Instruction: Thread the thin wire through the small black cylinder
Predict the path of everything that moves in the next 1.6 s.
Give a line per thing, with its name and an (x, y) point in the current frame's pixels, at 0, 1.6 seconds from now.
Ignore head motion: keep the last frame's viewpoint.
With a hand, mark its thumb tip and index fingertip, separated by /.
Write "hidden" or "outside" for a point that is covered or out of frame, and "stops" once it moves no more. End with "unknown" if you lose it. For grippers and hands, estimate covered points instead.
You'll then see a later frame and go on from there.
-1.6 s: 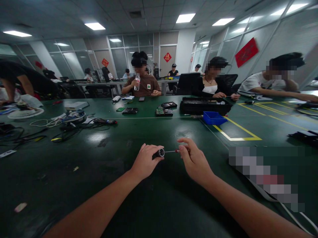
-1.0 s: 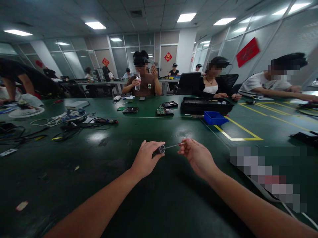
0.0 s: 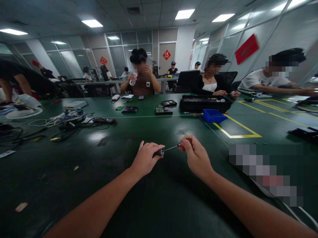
left hand: (160, 155)/(165, 147) (173, 161)/(172, 159)

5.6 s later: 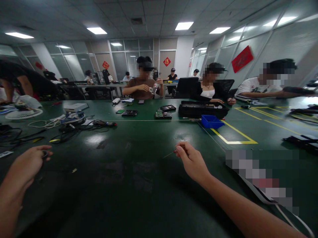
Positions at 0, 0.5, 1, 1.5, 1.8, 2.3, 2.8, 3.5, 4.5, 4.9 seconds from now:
thin metal tool with red handle: (173, 153) (172, 160) (171, 157) (170, 152) (170, 153) (171, 154) (171, 155) (173, 152) stops
small black cylinder: (45, 154) (147, 149) (154, 159) (155, 154) stops
left hand: (44, 151)/(54, 148) (149, 149)/(155, 146) (154, 161)/(159, 156) (157, 159)/(160, 149) stops
right hand: (178, 147)/(175, 149) (173, 152)/(172, 155) (178, 151)/(174, 150) (178, 149)/(174, 147) (176, 150)/(173, 150) (177, 149)/(173, 153) (176, 151)/(173, 152) (181, 142)/(178, 147) (176, 148)/(173, 150) (180, 149)/(177, 150)

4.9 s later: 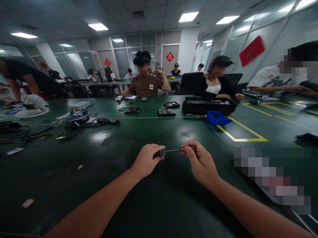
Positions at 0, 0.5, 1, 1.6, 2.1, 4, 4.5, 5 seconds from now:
small black cylinder: (160, 153) (160, 154) (151, 143) (152, 165) (150, 160) hidden hidden (59, 149)
small round metal cap: hidden (164, 154) (155, 171) hidden hidden hidden hidden hidden
left hand: (162, 157)/(166, 148) (162, 159)/(166, 149) (156, 145)/(155, 138) (157, 176)/(159, 167) (156, 165)/(156, 161) unknown

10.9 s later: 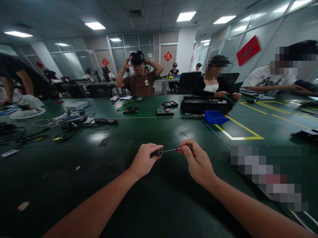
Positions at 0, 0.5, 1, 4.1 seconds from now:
small black cylinder: (158, 153) (156, 151) (150, 144) hidden
small round metal cap: (161, 152) (163, 152) (168, 156) hidden
left hand: (159, 156)/(163, 146) (159, 155)/(162, 144) (154, 143)/(155, 139) unknown

